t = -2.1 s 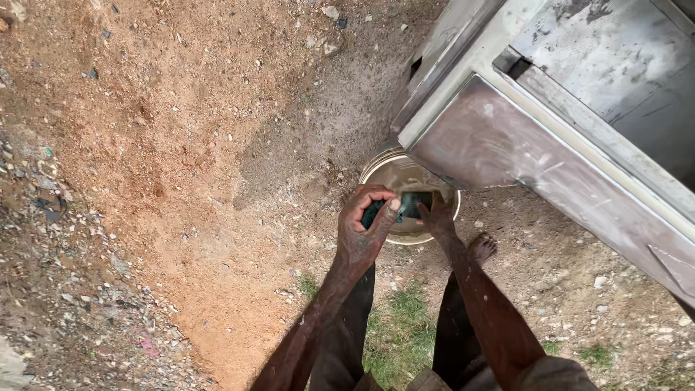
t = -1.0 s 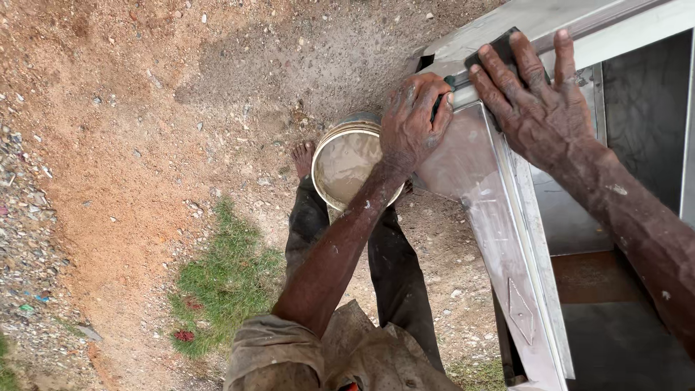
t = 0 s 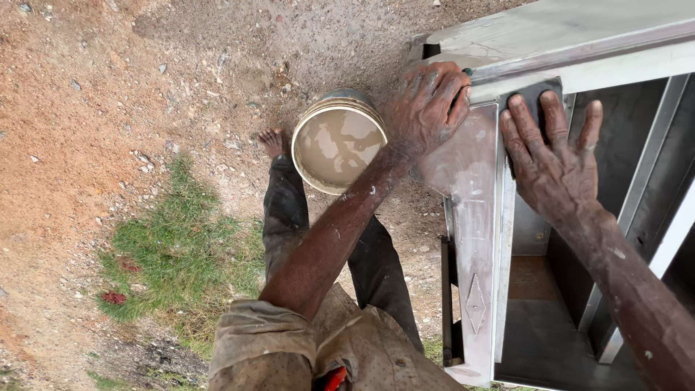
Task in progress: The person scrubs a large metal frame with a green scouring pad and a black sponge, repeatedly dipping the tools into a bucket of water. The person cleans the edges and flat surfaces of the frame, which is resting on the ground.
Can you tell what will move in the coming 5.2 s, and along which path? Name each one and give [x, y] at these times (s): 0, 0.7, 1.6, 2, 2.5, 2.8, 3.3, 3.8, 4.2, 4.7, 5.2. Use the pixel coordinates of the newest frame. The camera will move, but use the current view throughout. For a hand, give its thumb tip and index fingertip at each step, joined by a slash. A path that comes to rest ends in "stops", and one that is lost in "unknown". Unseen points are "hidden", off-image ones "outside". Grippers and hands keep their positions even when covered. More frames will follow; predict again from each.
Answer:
green scouring pad: [464, 78] [456, 80] [454, 74] [456, 64] [447, 77] [442, 79] [457, 86] [491, 78] [520, 72] [483, 119] [482, 45]
black sanding sponge: [532, 106] [508, 68] [496, 112] [494, 83] [500, 132] [519, 114] [495, 104] [506, 145] [514, 174] [523, 205] [536, 118]
left hand: [466, 91]/[464, 78] [456, 96]/[453, 84] [454, 88]/[454, 74] [457, 82]/[452, 70] [449, 86]/[447, 74] [448, 87]/[444, 78] [465, 94]/[464, 86] [489, 83]/[484, 73] [528, 90]/[525, 75] [502, 157]/[516, 152] [478, 38]/[480, 28]
right hand: [508, 133]/[500, 90] [502, 130]/[491, 85] [481, 137]/[517, 80] [462, 128]/[500, 68] [482, 151]/[498, 111] [507, 162]/[526, 128] [475, 147]/[500, 107] [499, 123]/[525, 89] [488, 128]/[500, 102] [521, 216]/[527, 202] [514, 159]/[537, 132]

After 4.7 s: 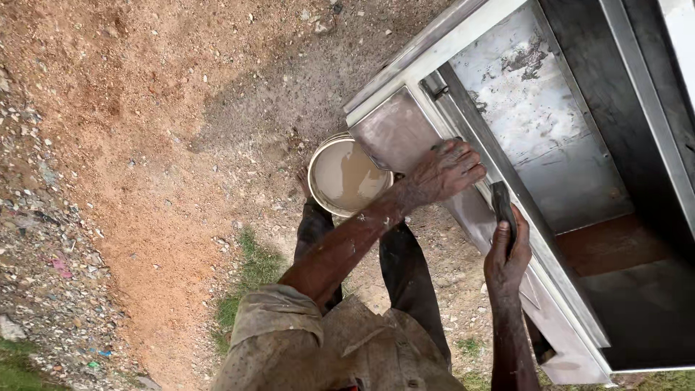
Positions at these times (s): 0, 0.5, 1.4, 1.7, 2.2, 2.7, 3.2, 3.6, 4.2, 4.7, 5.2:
green scouring pad: [440, 148] [397, 106] [394, 105] [390, 106] [378, 100] [374, 94] [378, 96] [376, 98] [379, 95] [378, 97] [376, 102]
black sanding sponge: [503, 209] [468, 139] [447, 146] [413, 97] [428, 70] [408, 70] [434, 67] [402, 79] [411, 72] [423, 79] [420, 118]
left hand: [470, 172]/[479, 164] [391, 103]/[390, 95] [391, 102]/[385, 95] [386, 103]/[380, 97] [379, 100]/[370, 96] stops
right hand: [503, 219]/[508, 204] [466, 177]/[473, 150] [436, 162]/[445, 137] [411, 134]/[414, 111] [452, 98]/[429, 73] [451, 105]/[398, 86] [473, 105]/[408, 82] [449, 107]/[404, 89] [419, 111]/[393, 78] [428, 119]/[403, 97] [403, 135]/[405, 107]

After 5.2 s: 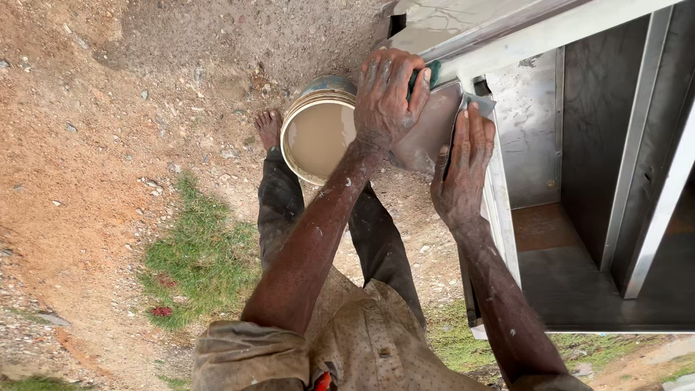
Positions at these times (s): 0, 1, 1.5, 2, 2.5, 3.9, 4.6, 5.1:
green scouring pad: [428, 75] [424, 85] [414, 74] [421, 68] [436, 76] [462, 63] [468, 251] [470, 305]
black sanding sponge: [476, 111] [476, 140] [497, 193] [486, 144] [467, 129] [470, 280] [474, 323] [463, 304]
left hand: [428, 72]/[420, 62] [431, 75]/[425, 67] [421, 67]/[412, 58] [431, 63]/[419, 55] [447, 74]/[432, 65] [513, 44]/[478, 30] [473, 333]/[483, 334] [463, 306]/[471, 309]
right hand: [447, 126]/[461, 91] [442, 152]/[472, 126] [469, 208]/[495, 189] [441, 173]/[482, 148] [419, 157]/[461, 140] [444, 284]/[475, 282] [454, 317]/[469, 315] [454, 308]/[469, 307]

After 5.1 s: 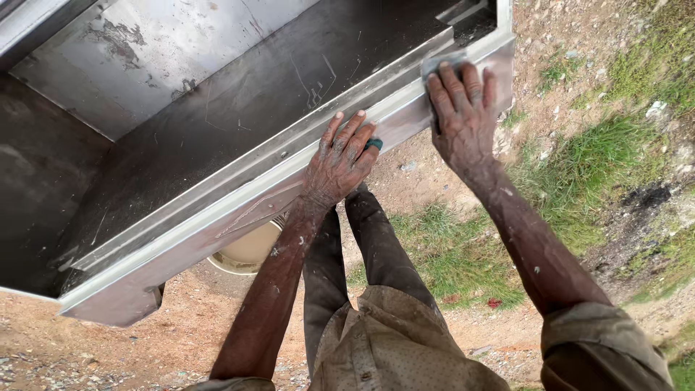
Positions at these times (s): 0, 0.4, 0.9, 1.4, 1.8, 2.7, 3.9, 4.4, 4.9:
green scouring pad: [372, 144] [370, 147] [371, 143] [373, 147] [370, 148] [242, 213] [222, 212] [220, 201] [90, 358]
black sanding sponge: [443, 72] [415, 93] [481, 37] [476, 64] [438, 86] [416, 65] [257, 180] [278, 154] [275, 173]
left hand: [374, 157]/[373, 149] [373, 156]/[371, 150] [375, 155]/[372, 151] [372, 161]/[371, 155] [369, 160]/[368, 154] [256, 215]/[239, 216] [230, 216]/[217, 213] [233, 203]/[216, 202] [92, 347]/[74, 355]
right hand: [452, 89]/[450, 59] [476, 79]/[486, 45] [469, 85]/[480, 42] [445, 96]/[464, 60] [427, 102]/[443, 66] [409, 102]/[400, 79] [298, 214]/[267, 186] [314, 195]/[284, 163] [274, 198]/[263, 171]

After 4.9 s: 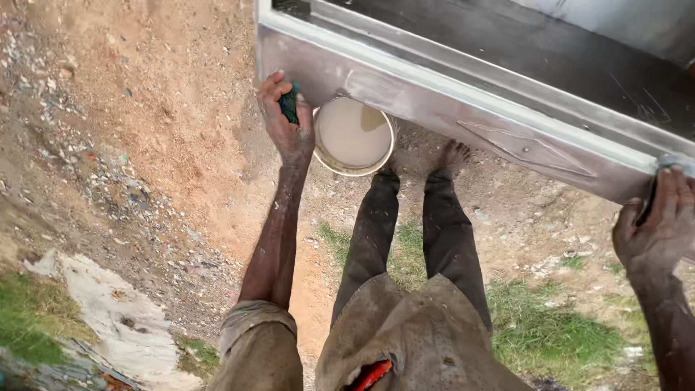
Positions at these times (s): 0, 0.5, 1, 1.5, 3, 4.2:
green scouring pad: [289, 102] [258, 39] [260, 41] [258, 46] [290, 34] [260, 50]
black sanding sponge: [668, 174] [327, 27] [344, 47] [513, 82] [429, 36] [349, 20]
left hand: [298, 96]/[288, 84] [263, 33]/[255, 28] [264, 35]/[254, 29] [261, 42]/[254, 38] [291, 31]/[284, 27] [264, 43]/[261, 44]
right hand: [600, 179]/[643, 158] [328, 75]/[315, 22] [327, 70]/[316, 23] [482, 105]/[487, 63] [403, 87]/[412, 34] [358, 82]/[344, 23]

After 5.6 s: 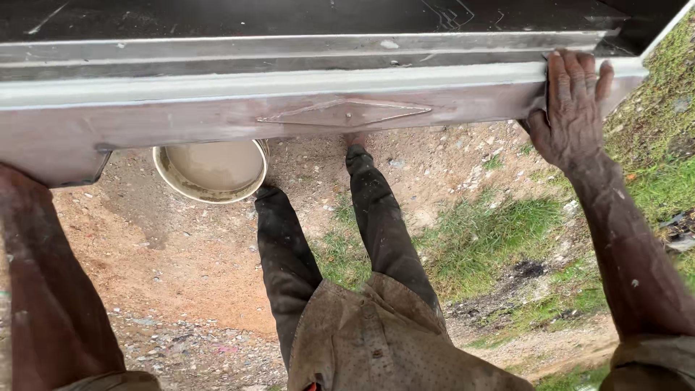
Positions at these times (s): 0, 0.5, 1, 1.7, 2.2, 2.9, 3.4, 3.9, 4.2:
green scouring pad: hidden outside [30, 105] [52, 118] [42, 113] [27, 105] [86, 189] [248, 159] [250, 171]
black sanding sponge: [554, 67] [414, 85] [157, 87] [131, 96] [563, 102] [279, 100] [257, 92] [261, 151] [271, 162]
right hand: [536, 108]/[553, 56] [387, 103]/[401, 56] [150, 104]/[115, 44] [162, 118]/[138, 69] [535, 117]/[565, 74] [273, 111]/[268, 63] [266, 116]/[251, 80] [261, 155]/[263, 148] [271, 165]/[276, 158]

